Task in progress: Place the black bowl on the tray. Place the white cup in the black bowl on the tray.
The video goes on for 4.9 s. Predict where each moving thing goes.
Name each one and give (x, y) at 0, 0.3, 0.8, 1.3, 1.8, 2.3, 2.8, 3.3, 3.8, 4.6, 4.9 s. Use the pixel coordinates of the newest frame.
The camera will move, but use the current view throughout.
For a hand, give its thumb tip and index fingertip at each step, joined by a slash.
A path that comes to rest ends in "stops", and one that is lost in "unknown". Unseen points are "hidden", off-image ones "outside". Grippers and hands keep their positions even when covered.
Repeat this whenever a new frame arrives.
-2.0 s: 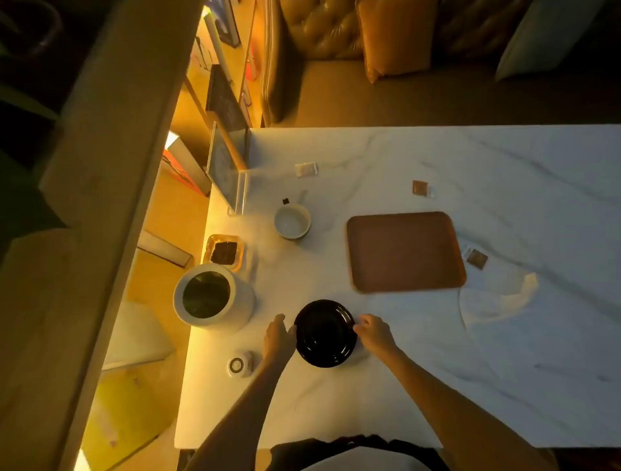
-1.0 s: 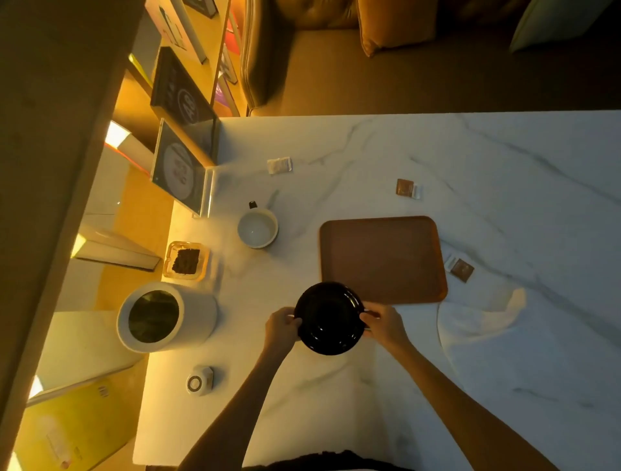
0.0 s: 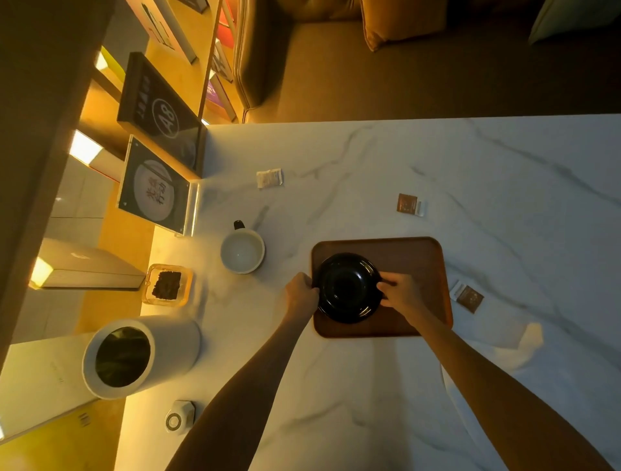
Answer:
white cup: (242, 251) (242, 251) (242, 251) (242, 251) (242, 251) (242, 251) (242, 251) (242, 251) (242, 251) (244, 252) (282, 247)
left hand: (313, 291)/(313, 286) (315, 290)/(311, 284) (315, 297)/(310, 290) (309, 297)/(305, 290) (310, 299)/(305, 292) (308, 299)/(307, 294) (308, 298)/(308, 293) (310, 297)/(308, 293) (221, 237)/(221, 236) (228, 256)/(228, 243) (266, 252)/(268, 235)
right hand: (379, 288)/(377, 276) (379, 284)/(378, 276) (452, 300)/(447, 294) (452, 311)/(448, 301) (450, 304)/(443, 303) (382, 298)/(381, 298) (377, 299)/(380, 297) (377, 298)/(381, 299) (299, 229)/(304, 225) (253, 250)/(258, 233) (299, 254)/(296, 233)

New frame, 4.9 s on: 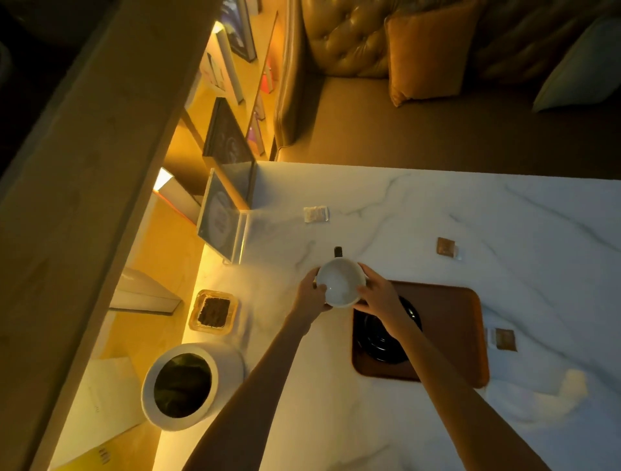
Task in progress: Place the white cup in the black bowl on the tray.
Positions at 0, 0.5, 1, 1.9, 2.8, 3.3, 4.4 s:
white cup: (341, 282) (391, 320) (390, 331) (391, 331) stops
left hand: (325, 286)/(328, 269) (377, 324)/(380, 303) (376, 335)/(375, 313) (380, 329)/(375, 312) (382, 324)/(379, 312) (383, 323)/(378, 312) (398, 353)/(381, 305)
right hand: (357, 289)/(352, 269) (407, 330)/(402, 307) (404, 340)/(403, 316) (413, 329)/(406, 319) (413, 328)/(406, 320) (413, 328)/(405, 322) (394, 357)/(411, 311)

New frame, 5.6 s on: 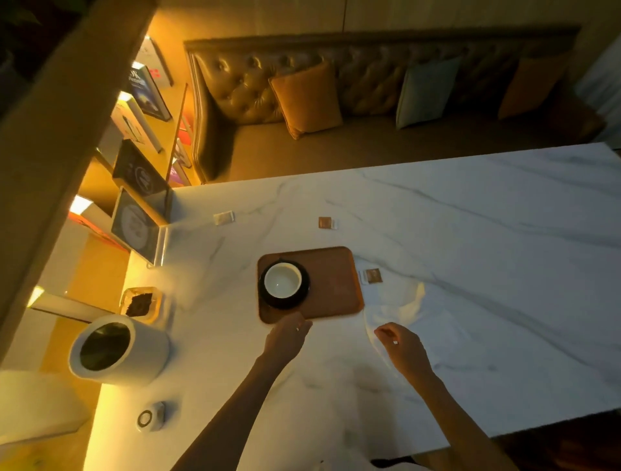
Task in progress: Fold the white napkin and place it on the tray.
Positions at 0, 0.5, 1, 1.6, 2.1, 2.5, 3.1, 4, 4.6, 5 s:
white napkin: (409, 325) (409, 325) (413, 339) (421, 286) (473, 174) (526, 215) (607, 184) outside outside (537, 200)
left hand: (309, 320)/(302, 329) (379, 303)/(375, 303) (374, 309)/(375, 300) (382, 265)/(379, 266) (425, 150)/(410, 137) (502, 157)/(512, 151) (571, 131)/(600, 100) (563, 154)/(557, 114) (484, 91)/(490, 79) (557, 93)/(573, 85)
right hand: (379, 331)/(380, 336) (439, 293)/(429, 288) (428, 289)/(427, 293) (458, 251)/(460, 254) (512, 153)/(514, 144) (546, 169)/(538, 157) (610, 109)/(587, 106) outside outside (555, 114)/(559, 99)

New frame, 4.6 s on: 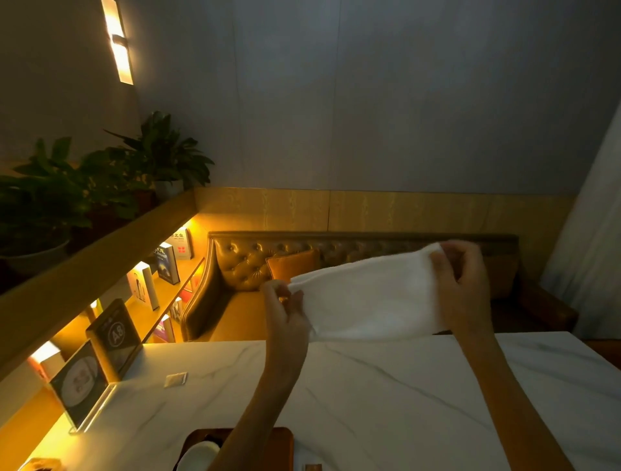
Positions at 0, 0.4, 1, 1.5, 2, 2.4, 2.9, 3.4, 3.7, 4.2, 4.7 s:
white napkin: (371, 297) (327, 375) (357, 340) (365, 319) (361, 305) (364, 300) (377, 303) (345, 291) (317, 314) (340, 349) (357, 292)
left hand: (299, 291)/(293, 286) (351, 295)/(354, 292) (318, 317)/(332, 320) (335, 265)/(337, 265) (324, 264)/(326, 261) (333, 247)/(335, 243) (349, 260)/(343, 260) (331, 207)/(330, 188) (304, 227)/(315, 229) (316, 317)/(319, 312) (314, 279)/(335, 271)
right hand: (434, 251)/(440, 243) (345, 309)/(341, 300) (363, 302)/(354, 289) (387, 258)/(383, 246) (381, 254)/(375, 242) (390, 240)/(386, 227) (397, 242)/(394, 228) (394, 238)/(389, 222) (351, 303)/(338, 298) (361, 327)/(355, 305) (385, 279)/(378, 262)

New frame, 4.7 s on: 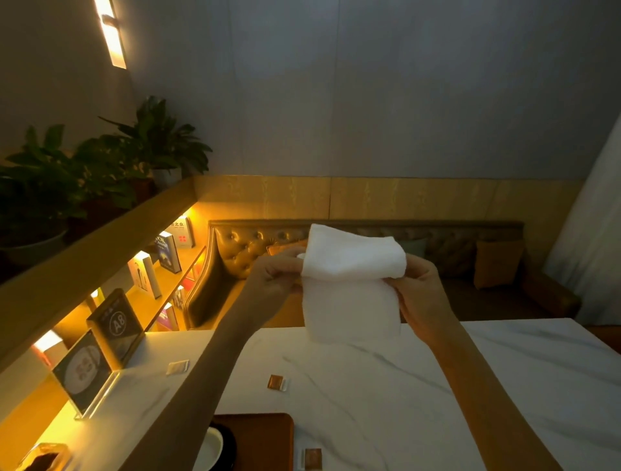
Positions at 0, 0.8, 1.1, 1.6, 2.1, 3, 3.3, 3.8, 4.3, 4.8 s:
white napkin: (352, 284) (342, 254) (350, 286) (339, 300) (342, 308) (308, 324) (270, 353) (224, 407) (251, 457) outside
left hand: (307, 270)/(328, 262) (297, 210)/(309, 198) (325, 281)/(327, 264) (317, 294)/(320, 281) (311, 305)/(325, 289) (283, 353)/(284, 316) (244, 357)/(242, 325) (191, 391)/(201, 393) (226, 431)/(231, 432) (242, 453)/(243, 456)
right hand: (381, 269)/(374, 252) (380, 232)/(371, 232) (379, 256)/(368, 245) (367, 294)/(355, 279) (373, 315)/(362, 292) (345, 339)/(330, 309) (296, 392)/(291, 323) (248, 380)/(237, 386) (271, 438)/(271, 439) (282, 465)/(286, 469)

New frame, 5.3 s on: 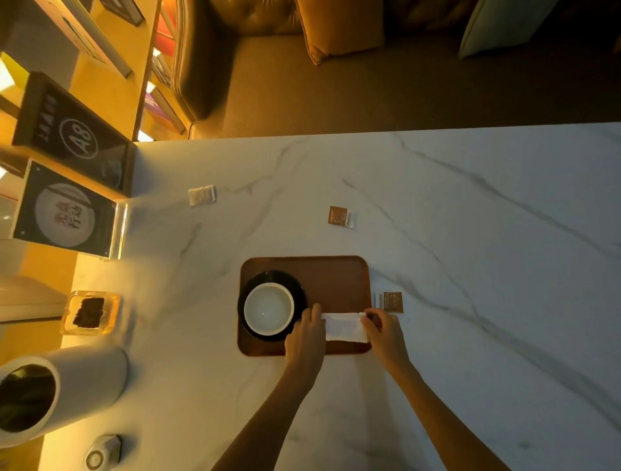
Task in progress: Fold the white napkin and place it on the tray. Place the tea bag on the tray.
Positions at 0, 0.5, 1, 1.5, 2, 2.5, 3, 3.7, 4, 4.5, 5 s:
white tea bag: (202, 195) (202, 195) (202, 195) (202, 195) (202, 195) (202, 195) (202, 195) (201, 198) (223, 196) (290, 218) (294, 232)
left hand: (325, 327)/(317, 306) (325, 359)/(328, 322) (333, 356)/(339, 318) (341, 347)/(341, 313) (264, 313)/(262, 285) (176, 289)/(176, 285) (161, 207)/(164, 213) (197, 202)/(197, 197) (228, 188)/(230, 192) (290, 213)/(296, 216) (295, 223)/(299, 225)
right hand: (363, 317)/(366, 312) (350, 354)/(354, 321) (347, 345)/(351, 324) (344, 337)/(348, 325) (371, 300)/(371, 274) (290, 264)/(294, 256) (213, 199)/(223, 201) (203, 197)/(209, 195) (225, 198)/(230, 200) (334, 204)/(336, 202) (333, 217)/(332, 212)

